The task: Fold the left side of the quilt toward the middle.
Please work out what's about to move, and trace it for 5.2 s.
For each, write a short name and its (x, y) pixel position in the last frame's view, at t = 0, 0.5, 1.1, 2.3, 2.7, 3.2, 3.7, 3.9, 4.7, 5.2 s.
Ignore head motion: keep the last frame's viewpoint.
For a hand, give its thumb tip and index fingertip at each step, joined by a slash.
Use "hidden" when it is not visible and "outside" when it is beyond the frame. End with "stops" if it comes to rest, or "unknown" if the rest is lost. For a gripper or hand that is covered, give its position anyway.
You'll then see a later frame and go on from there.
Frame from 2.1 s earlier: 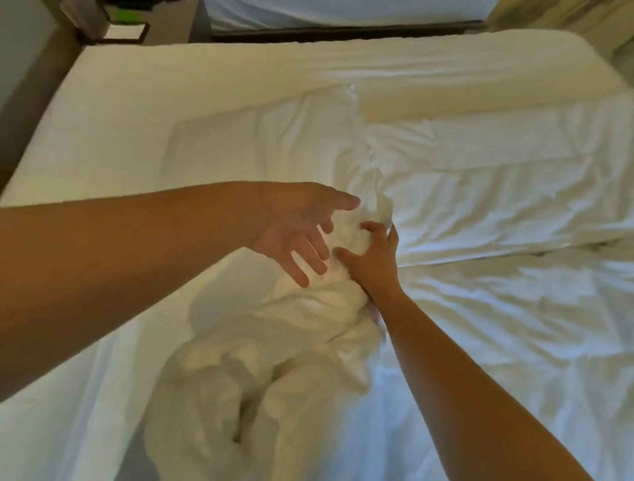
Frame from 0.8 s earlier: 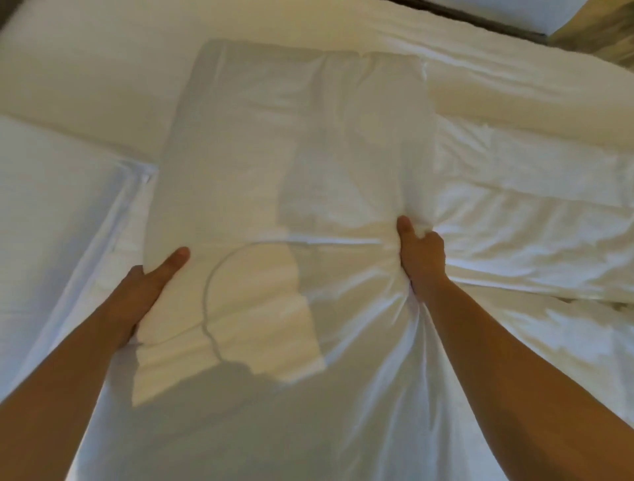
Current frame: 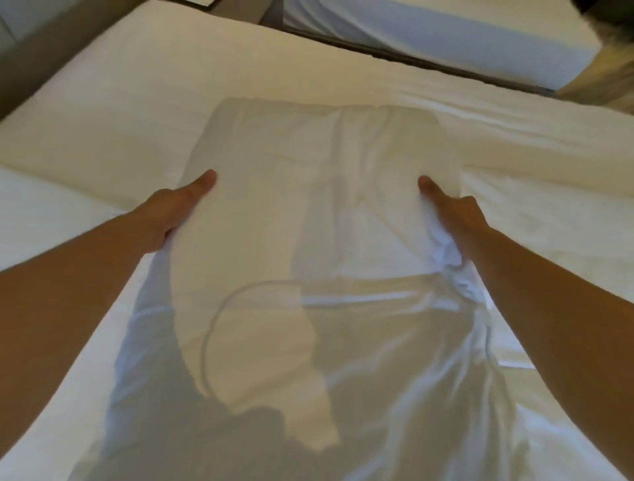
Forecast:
white quilt: (347, 298) (359, 287) (394, 413) (407, 320) (407, 320) outside outside outside outside outside
left hand: (217, 169)/(209, 209) (242, 177)/(198, 191) outside/(141, 438) outside/(546, 440) outside outside outside outside outside outside/(621, 337)
right hand: (427, 170)/(453, 208) (447, 207)/(460, 219) (414, 453)/(451, 398) outside outside outside outside outside outside outside

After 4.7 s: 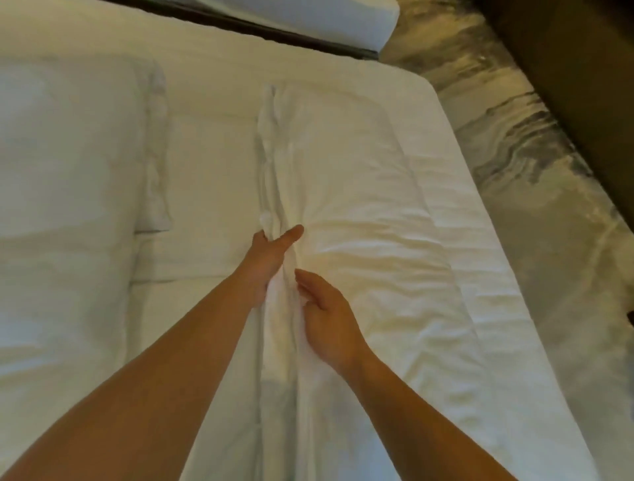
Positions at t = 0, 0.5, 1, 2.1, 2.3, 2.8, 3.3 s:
white quilt: (248, 288) (292, 340) (248, 300) (162, 296) (162, 296) (162, 296) (227, 228)
left hand: (305, 223)/(278, 235) (329, 240)/(293, 244) (270, 177)/(261, 172) (252, 300)/(220, 264) (248, 311)/(215, 278) (256, 210)/(229, 181) (225, 132)/(178, 150)
right hand: (300, 300)/(286, 280) (372, 472)/outside outside outside (337, 277)/(346, 253) (300, 200)/(316, 175) (312, 203)/(322, 178)

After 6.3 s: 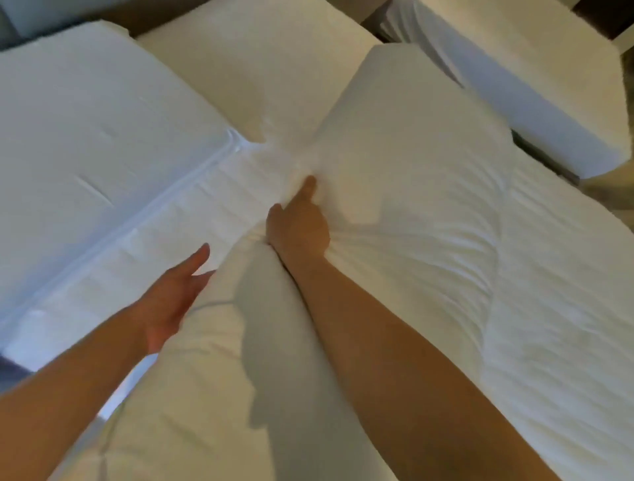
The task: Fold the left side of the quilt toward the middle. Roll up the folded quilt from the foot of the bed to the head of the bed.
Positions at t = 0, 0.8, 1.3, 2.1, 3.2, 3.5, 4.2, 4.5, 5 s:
white quilt: (347, 278) (363, 267) (363, 267) (363, 267) (374, 313) (410, 336) outside outside outside
left hand: (218, 248)/(244, 274) (326, 234)/(297, 200) (338, 223)/(332, 202) (346, 228)/(329, 186) (332, 231)/(310, 248) (356, 208)/(308, 234) unknown
right hand: (280, 204)/(319, 178) (382, 172)/(398, 138) (363, 171)/(376, 149) (414, 270)/(449, 244) (494, 318)/(468, 332) outside/(555, 385) unknown

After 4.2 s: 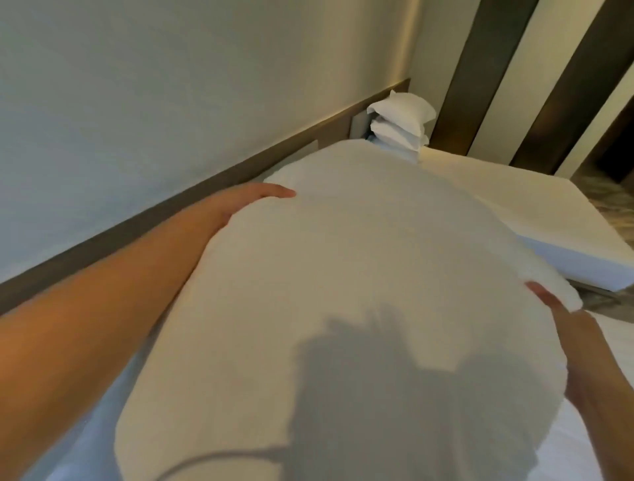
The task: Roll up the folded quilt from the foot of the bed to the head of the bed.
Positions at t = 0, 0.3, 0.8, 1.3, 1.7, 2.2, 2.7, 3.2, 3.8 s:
white quilt: (352, 307) (292, 282) (277, 305) (265, 326) stops
white pillow: (84, 441) (84, 441) (84, 441) (84, 441) (139, 440) outside outside hidden hidden
left hand: (296, 194)/(296, 205) (251, 221)/(235, 216) (239, 303)/(237, 285) (160, 401)/(147, 386) (163, 406)/(129, 419) (130, 426)/(104, 445) outside outside outside
right hand: (534, 271)/(512, 301) (347, 275)/(361, 291) (299, 348)/(329, 347) (267, 456)/(302, 456) (238, 450)/(260, 464) (217, 478)/outside outside outside outside

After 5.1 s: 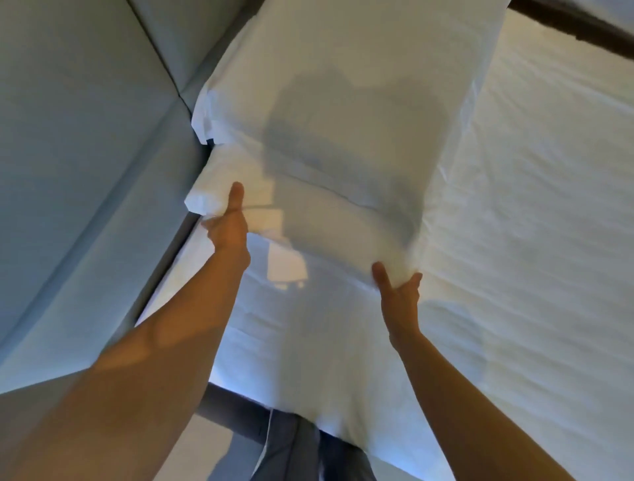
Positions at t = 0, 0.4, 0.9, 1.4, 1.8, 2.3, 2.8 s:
white quilt: (312, 223) (302, 222) (300, 204) (294, 220) (314, 203) stops
white pillow: (352, 89) (352, 89) (352, 89) (352, 89) (360, 58) (346, 53) (345, 61)
left hand: (240, 184)/(218, 214) (239, 188)/(244, 203) (234, 153)/(225, 152) (231, 189)/(224, 213) (253, 37)/(260, 82) (238, 73)/(243, 105) (234, 79)/(254, 103)
right hand: (374, 262)/(405, 266) (380, 260)/(371, 269) (352, 263)/(352, 260) (363, 298)/(361, 309) (441, 88)/(455, 100) (408, 48)/(432, 37) (424, 119)/(399, 145)

